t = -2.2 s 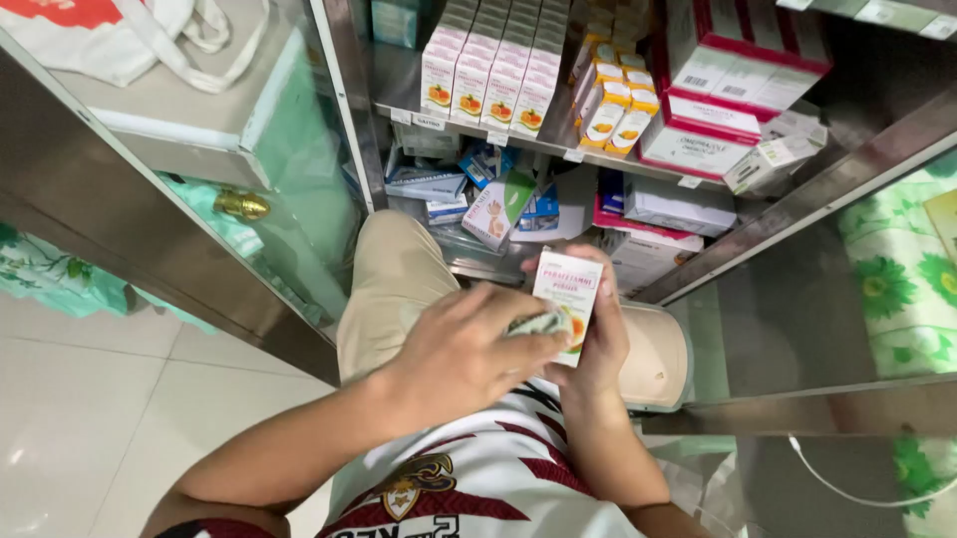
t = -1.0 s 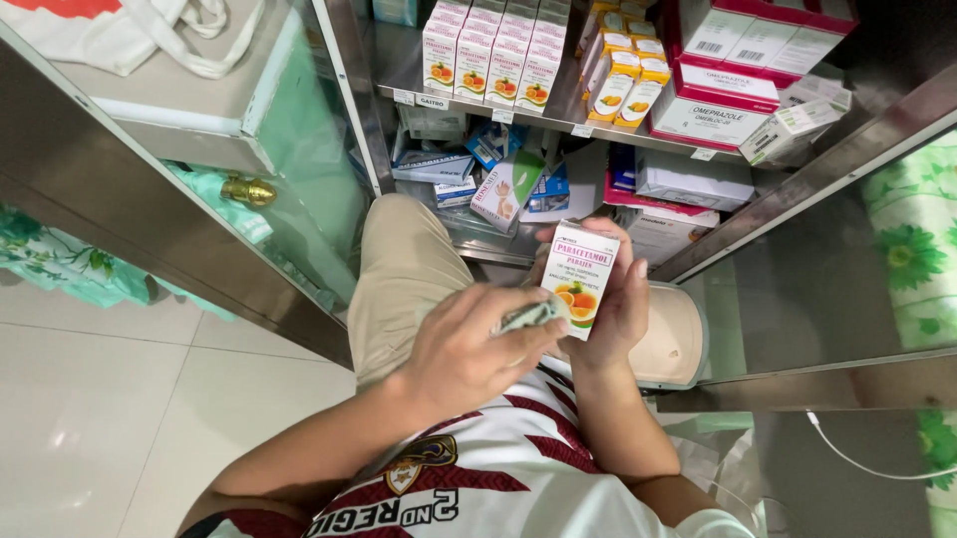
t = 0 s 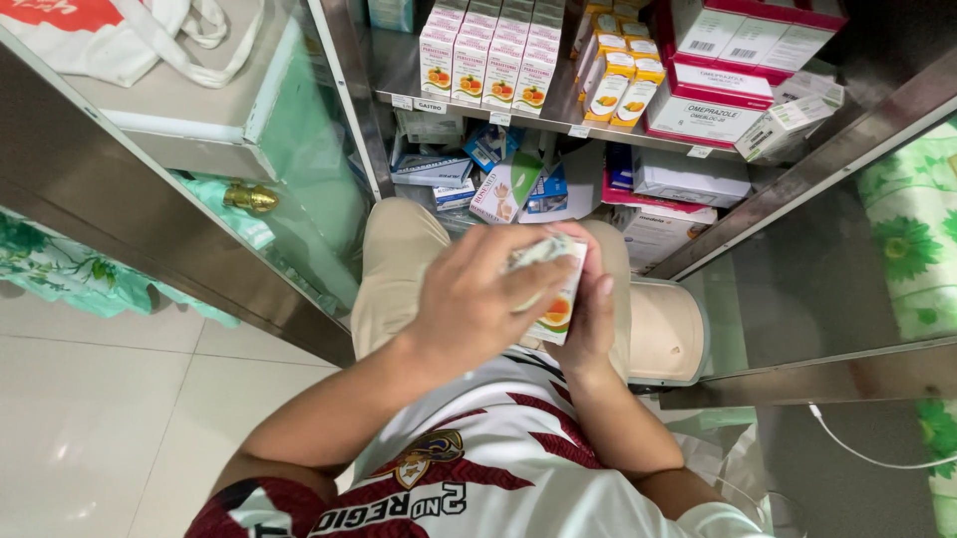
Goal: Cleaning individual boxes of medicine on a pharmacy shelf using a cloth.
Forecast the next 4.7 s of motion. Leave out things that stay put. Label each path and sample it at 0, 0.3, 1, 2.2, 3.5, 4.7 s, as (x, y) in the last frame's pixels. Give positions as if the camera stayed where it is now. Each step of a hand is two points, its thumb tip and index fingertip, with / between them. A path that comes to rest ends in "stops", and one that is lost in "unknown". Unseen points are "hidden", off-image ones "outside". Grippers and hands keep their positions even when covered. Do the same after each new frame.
white and pink paracetamol box with orange picture: (556, 291) (583, 266) (570, 272) (565, 275) (561, 272) (545, 277)
pale patterned cloth: (538, 256) (565, 309) (558, 316) (560, 322) (560, 304) (549, 309)
left hand: (554, 280)/(579, 263) (580, 332)/(599, 317) (564, 339)/(583, 326) (577, 342)/(585, 327) (569, 326)/(580, 317) (559, 329)/(567, 320)
right hand: (610, 283)/(562, 229) (657, 265)/(596, 209) (650, 265)/(580, 214) (634, 259)/(567, 220) (623, 252)/(562, 216) (603, 266)/(550, 232)

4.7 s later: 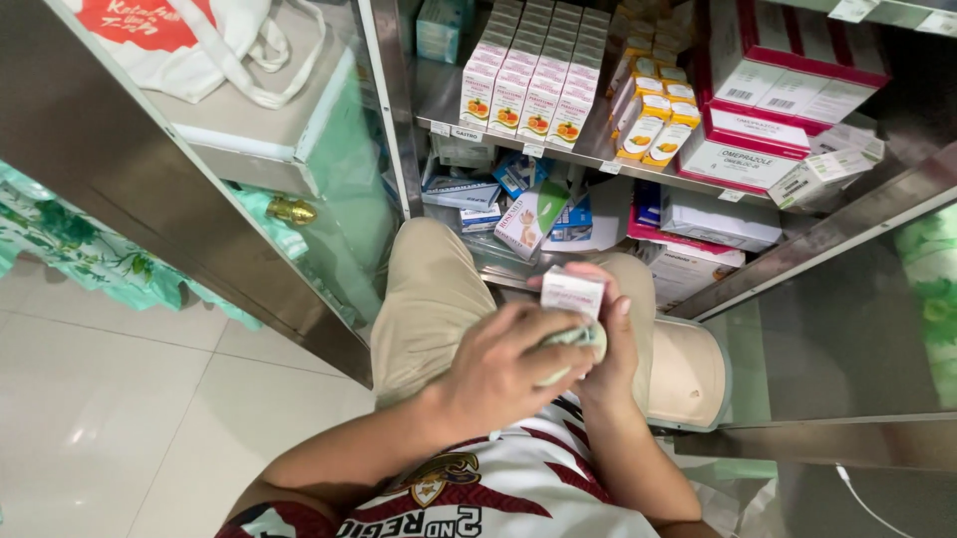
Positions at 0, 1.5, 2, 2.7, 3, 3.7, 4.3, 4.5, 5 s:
white and pink paracetamol box with orange picture: (570, 309) (575, 322) (587, 311) (594, 311) (572, 332) (564, 345) (573, 327) (578, 319) (573, 330)
pale patterned cloth: (574, 342) (543, 355) (582, 364) (584, 363) (554, 305) (565, 304) (558, 298) (583, 331) (568, 290)
left hand: (583, 364)/(593, 356) (540, 374)/(558, 366) (586, 390)/(599, 379) (587, 387)/(593, 380) (569, 331)/(564, 324) (575, 321)/(583, 319) (565, 319)/(574, 312) (596, 348)/(596, 346) (580, 315)/(591, 307)
right hand: (630, 303)/(578, 265) (617, 301)/(579, 265) (627, 295)/(590, 259) (636, 298)/(600, 259) (612, 308)/(581, 273) (602, 318)/(579, 285) (615, 301)/(583, 268) (624, 304)/(589, 271) (614, 305)/(590, 268)

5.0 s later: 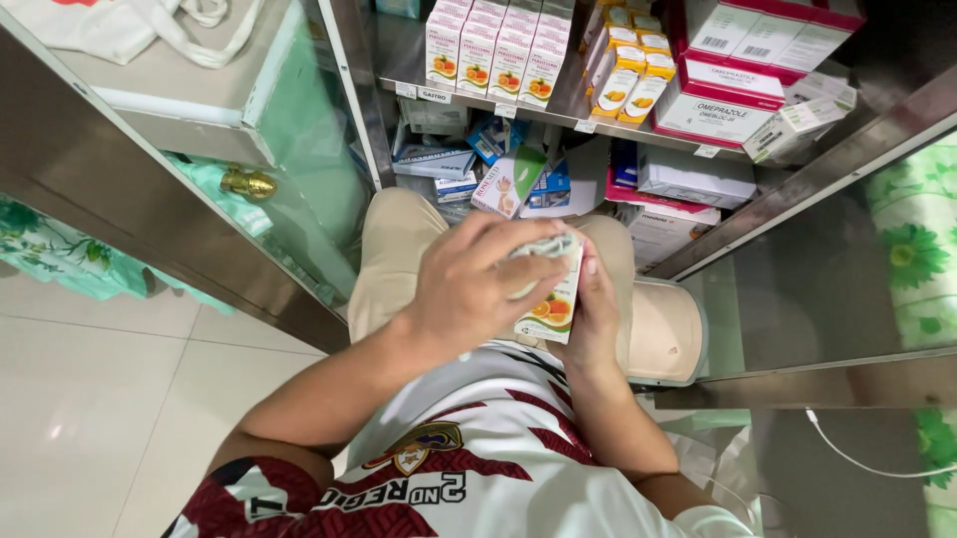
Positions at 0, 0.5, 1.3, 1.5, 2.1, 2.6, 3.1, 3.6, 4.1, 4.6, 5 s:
white and pink paracetamol box with orange picture: (552, 291) (547, 288) (534, 303) (538, 296) (540, 293) (555, 266) (528, 304) (532, 304) (553, 285) (559, 281) (553, 294)
pale patterned cloth: (543, 250) (517, 268) (520, 247) (523, 246) (501, 280) (526, 303) (512, 269) (519, 256) (525, 283) (536, 329) (536, 282)
left hand: (556, 274)/(566, 265) (531, 289)/(541, 279) (539, 274)/(546, 264) (541, 271)/(545, 267) (528, 298)/(529, 284) (543, 320)/(546, 305) (524, 295)/(527, 278) (535, 279)/(541, 261) (531, 304)/(535, 290) (567, 350)/(551, 343) (561, 297)/(546, 293)
right hand: (592, 264)/(567, 228) (587, 267)/(555, 232) (577, 262)/(533, 270) (568, 258)/(536, 267) (571, 257)/(522, 230) (579, 248)/(561, 211) (575, 274)/(563, 248) (570, 278)/(560, 242) (606, 283)/(577, 235) (611, 268)/(586, 235) (596, 280)/(574, 235)

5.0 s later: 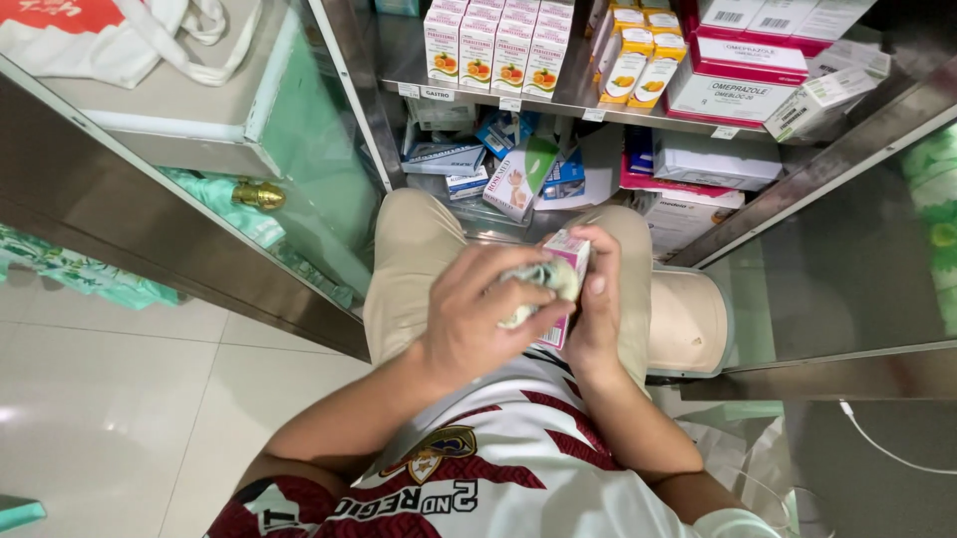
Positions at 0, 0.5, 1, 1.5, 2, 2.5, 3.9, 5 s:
white and pink paracetamol box with orange picture: (562, 293) (571, 266) (566, 266) (547, 291) (529, 304) (555, 293) (424, 16) outside
pale patterned cloth: (541, 284) (527, 310) (579, 303) (526, 285) (504, 280) (502, 317) (413, 139) (414, 113)
left hand: (568, 298)/(551, 295) (556, 332)/(551, 322) (588, 323)/(584, 314) (551, 282)/(559, 259) (526, 274)/(533, 256) (526, 319)/(533, 296) (438, 105)/(421, 59) (433, 87)/(417, 49)
right hand: (607, 278)/(584, 230) (606, 241)/(543, 217) (619, 247)/(550, 240) (580, 255)/(539, 262) (565, 256)/(522, 271) (596, 252)/(543, 255) (446, 78)/(463, 60) (445, 61)/(459, 60)

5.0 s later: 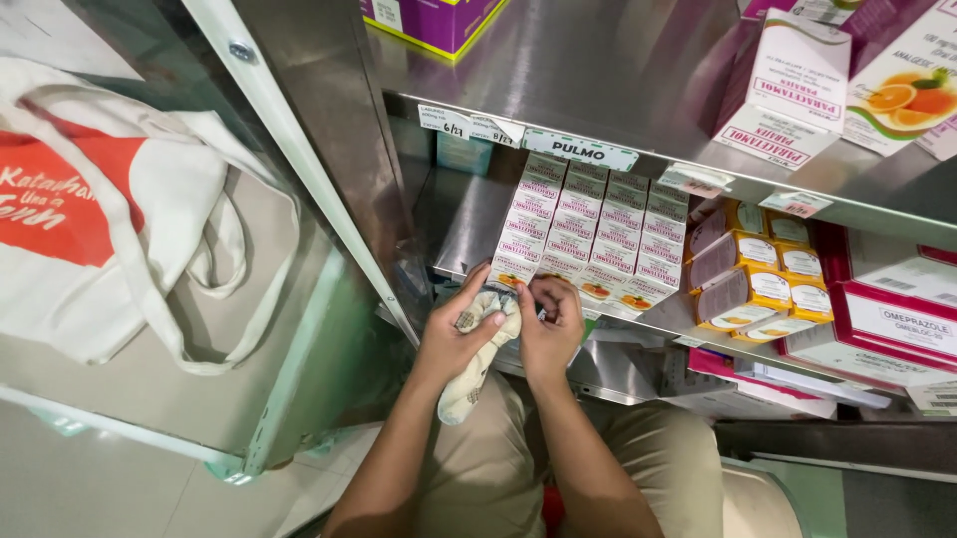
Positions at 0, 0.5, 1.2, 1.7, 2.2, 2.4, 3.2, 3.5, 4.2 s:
white and pink paracetamol box with orange picture: (912, 82) (912, 82) (912, 82) (912, 82) (912, 82) (912, 82) (828, 78) outside outside
pale patterned cloth: (476, 348) (475, 348) (610, 426) (676, 473) (662, 376) (645, 202) (614, 181) (664, 216) outside
left hand: (503, 318)/(489, 269) (500, 307)/(490, 264) (637, 384)/(641, 344) (696, 466)/(706, 420) (691, 381)/(723, 309) (774, 120)/(810, 53) (729, 34)/outside (717, 123)/(729, 74) outside

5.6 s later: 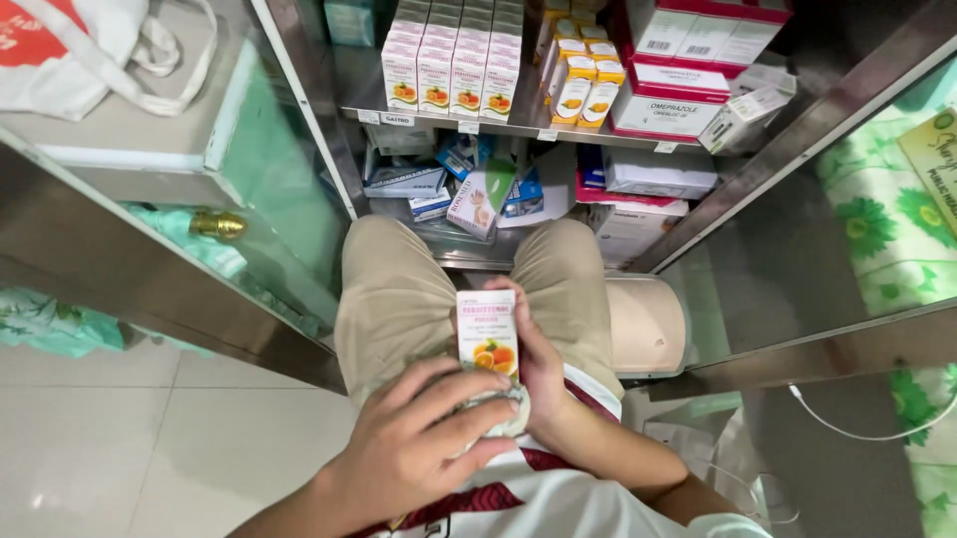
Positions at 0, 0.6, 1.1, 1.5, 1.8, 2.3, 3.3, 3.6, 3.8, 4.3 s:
white and pink paracetamol box with orange picture: (487, 341) (504, 347) (518, 323) (524, 337) (530, 338) (550, 343) (521, 365) (535, 336) (528, 344) (535, 335)
pale patterned cloth: (496, 412) (504, 379) (523, 362) (526, 333) (520, 365) (553, 393) (495, 337) (542, 366) (498, 380) (528, 403)
left hand: (513, 438)/(505, 406) (511, 391)/(526, 372) (535, 391)/(540, 365) (554, 364)/(554, 347) (534, 398)/(526, 384) (564, 404)/(567, 382) (512, 364)/(502, 316) (550, 395)/(551, 377) (507, 390)/(519, 365) (533, 408)/(542, 388)
right hand: (520, 305)/(490, 293) (547, 308)/(510, 293) (559, 296)/(525, 276) (559, 335)/(526, 304) (576, 305)/(534, 286) (599, 342)/(558, 280) (557, 315)/(494, 300) (580, 302)/(521, 263) (576, 309)/(523, 266) (588, 306)/(533, 259)

